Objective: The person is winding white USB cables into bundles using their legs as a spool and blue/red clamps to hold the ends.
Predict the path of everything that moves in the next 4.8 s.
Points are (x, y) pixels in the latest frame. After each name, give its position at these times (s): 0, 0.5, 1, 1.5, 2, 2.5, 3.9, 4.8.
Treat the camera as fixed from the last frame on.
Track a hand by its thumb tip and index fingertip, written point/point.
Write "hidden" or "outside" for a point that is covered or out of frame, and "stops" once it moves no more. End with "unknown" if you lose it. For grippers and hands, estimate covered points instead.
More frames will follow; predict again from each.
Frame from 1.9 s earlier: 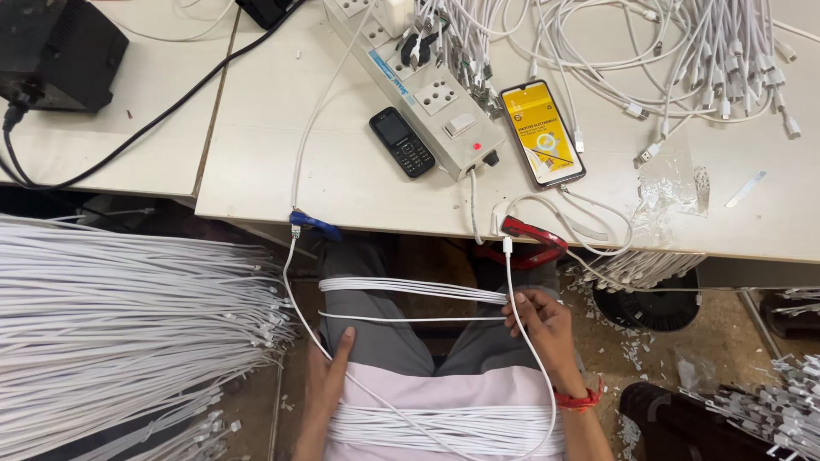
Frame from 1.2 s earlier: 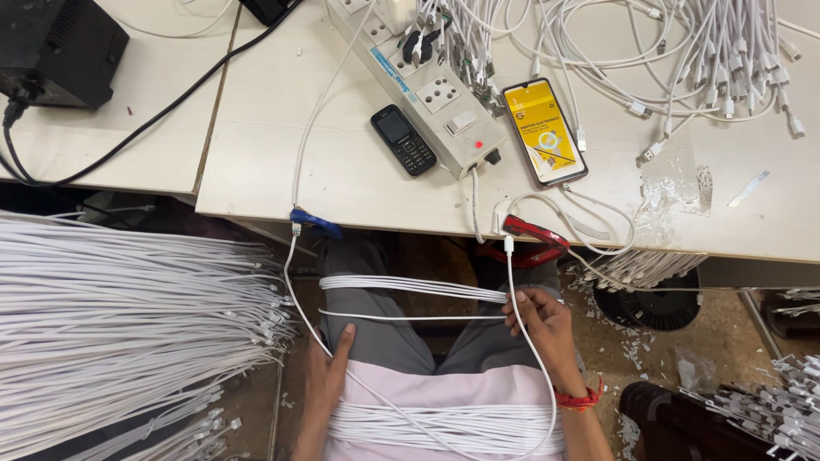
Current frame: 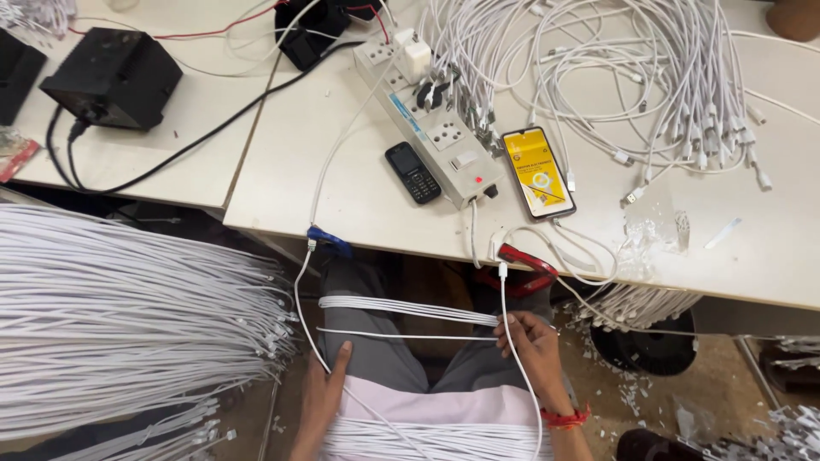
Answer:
white USB cable: (425, 455) (425, 455) (425, 455) outside (408, 448) (404, 437) stops
left hand: (345, 346)/(329, 345) (345, 340)/(324, 343) (344, 327)/(315, 327) (299, 297)/(287, 287) (299, 256)/(314, 270) stops
right hand: (510, 317)/(499, 321) (496, 326)/(495, 315) (503, 342)/(510, 327) (518, 305)/(494, 309) (494, 277)/(477, 293) (491, 275)/(476, 292) (492, 272)/(481, 294) (486, 293)/(473, 295)

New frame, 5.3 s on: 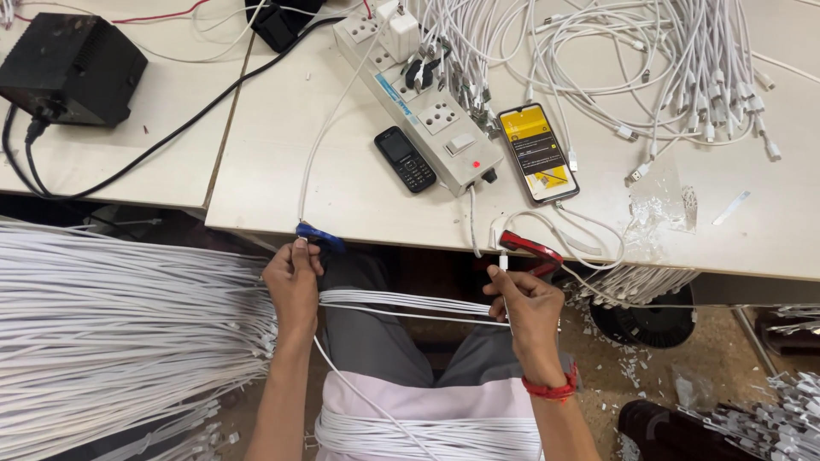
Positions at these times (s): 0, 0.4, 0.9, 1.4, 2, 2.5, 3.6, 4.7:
white USB cable: (429, 453) (432, 456) outside outside stops
left hand: (302, 240)/(319, 253) (302, 240)/(319, 254) (302, 240)/(319, 254) (302, 239)/(319, 254) (302, 239)/(320, 253) (302, 240)/(319, 255) (302, 240)/(319, 255) (289, 294)/(319, 301)
right hand: (494, 270)/(492, 279) (496, 271)/(494, 282) (495, 270)/(494, 284) (495, 268)/(494, 283) (497, 261)/(497, 278) (491, 261)/(491, 281) (521, 263)/(490, 280) (465, 325)/(463, 335)

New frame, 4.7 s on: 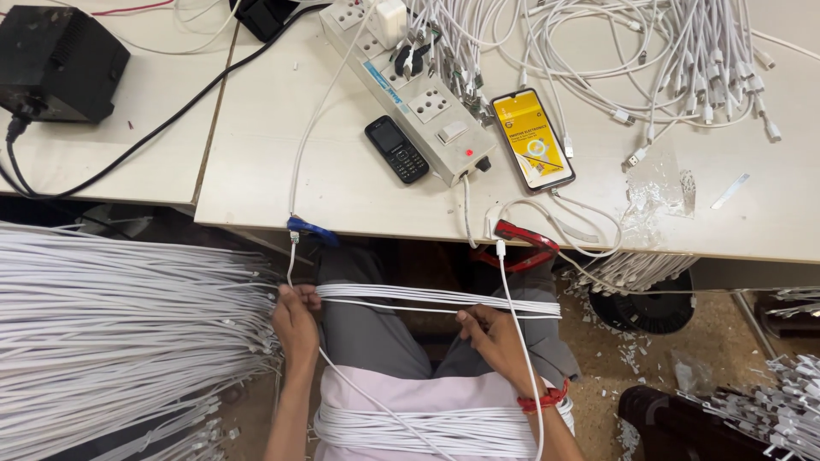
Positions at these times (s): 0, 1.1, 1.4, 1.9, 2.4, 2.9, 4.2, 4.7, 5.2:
white USB cable: (443, 455) (444, 456) (444, 456) (442, 457) (436, 454) (441, 455) (268, 396) hidden hidden
left hand: (283, 287)/(314, 293) (309, 320)/(317, 308) (304, 321)/(312, 304) (311, 260)/(310, 248) (293, 236)/(313, 251) (297, 232)/(314, 245) (48, 358)/(86, 356) unknown
right hand: (460, 314)/(460, 324) (459, 316)/(458, 324) (474, 307)/(466, 327) (513, 252)/(485, 266) (503, 248)/(484, 265) (506, 247)/(495, 273) (401, 343)/(396, 346) (455, 357)/(453, 352) (427, 426)/(431, 407)

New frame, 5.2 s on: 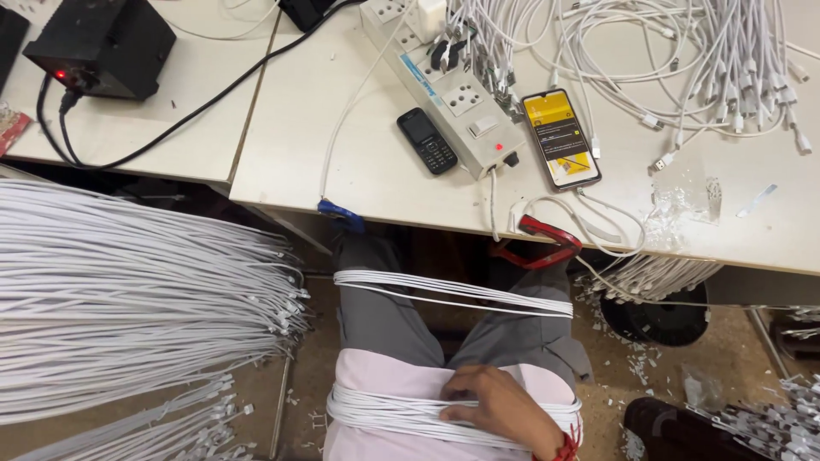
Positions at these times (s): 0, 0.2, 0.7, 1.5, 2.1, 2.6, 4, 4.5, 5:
white USB cable: hidden hidden (431, 390) (481, 442) (473, 437) (441, 446) (433, 432) stops
left hand: (255, 448)/(237, 418) (383, 380)/(359, 348) (390, 381)/(417, 386) (171, 413)/(222, 424) (106, 406)/(124, 395) (336, 268)/(351, 263) (319, 215)/(340, 232) stops
right hand: (444, 417)/(447, 400) (435, 423)/(437, 401) (449, 398)/(452, 391) (785, 418)/(757, 430) (784, 381)/(788, 376) (546, 312)/(527, 312) (510, 306)/(495, 308) (526, 246)/(511, 263) (524, 237)/(509, 253)

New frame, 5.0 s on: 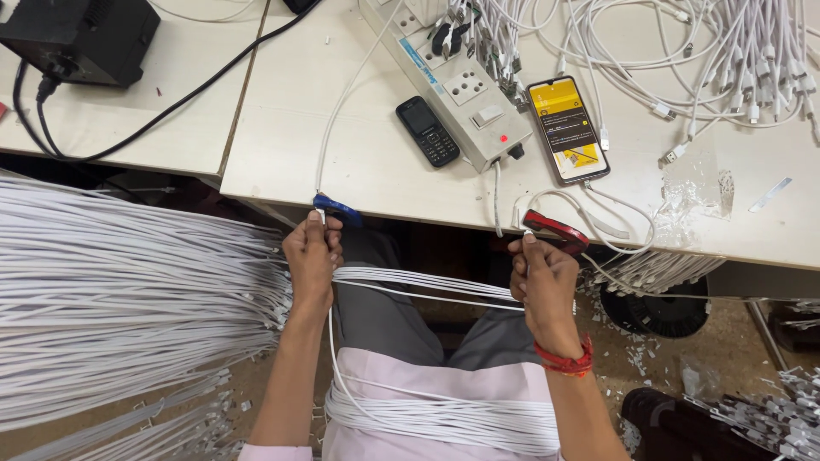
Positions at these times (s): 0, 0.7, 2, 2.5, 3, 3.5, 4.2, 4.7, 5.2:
white USB cable: (442, 446) (451, 439) (385, 434) (385, 434) (385, 434) (385, 434) (380, 440) (376, 426) (505, 257)
left hand: (315, 212)/(338, 229) (311, 217)/(338, 235) (364, 283)/(348, 268) (361, 285)/(339, 266) (363, 285)/(333, 259) (358, 285)/(340, 268) (310, 237)/(332, 238) (282, 252)/(302, 259) (127, 347)/(169, 336)
right hand: (529, 235)/(513, 252) (540, 241)/(515, 254) (549, 304)/(558, 294) (567, 309)/(581, 298) (572, 307)/(586, 299) (574, 303)/(588, 294) (523, 268)/(507, 296) (690, 306)/(662, 308) outside/(790, 350)

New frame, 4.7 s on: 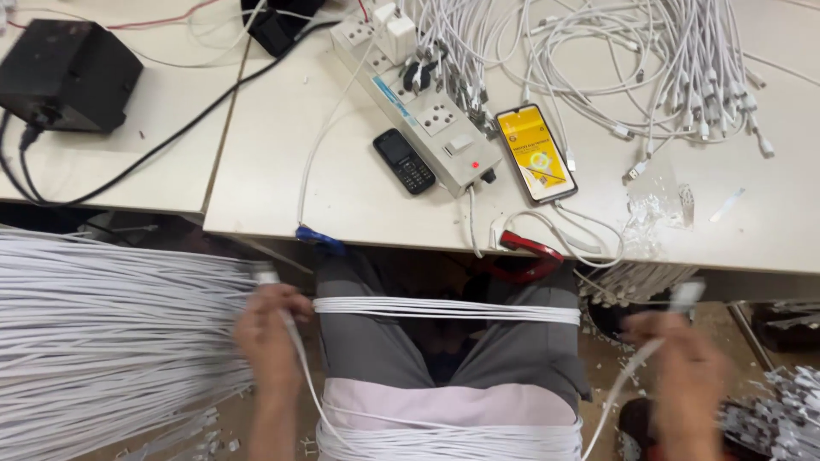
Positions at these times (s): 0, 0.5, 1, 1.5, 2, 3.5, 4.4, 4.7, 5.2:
white USB cable: (359, 456) (481, 282) (477, 279) (450, 290) stops
white USB cable: hidden hidden hidden hidden (426, 411) (492, 419) (446, 429) (450, 432) (458, 428)
left hand: (270, 287)/(291, 292) (117, 389)/(158, 376) (314, 396)/(301, 372) (314, 359)/(324, 360) (377, 401)/(421, 421) (292, 305)/(312, 307) (307, 248)/(328, 257) stops
right hand: (667, 319)/(642, 323) (813, 350)/(772, 357) (703, 362)/(675, 365) (522, 381)/(520, 375) (449, 410)/(457, 404) (748, 348)/(734, 348) (527, 339)/(510, 342) (521, 307)/(501, 310) (516, 264)/(496, 274)

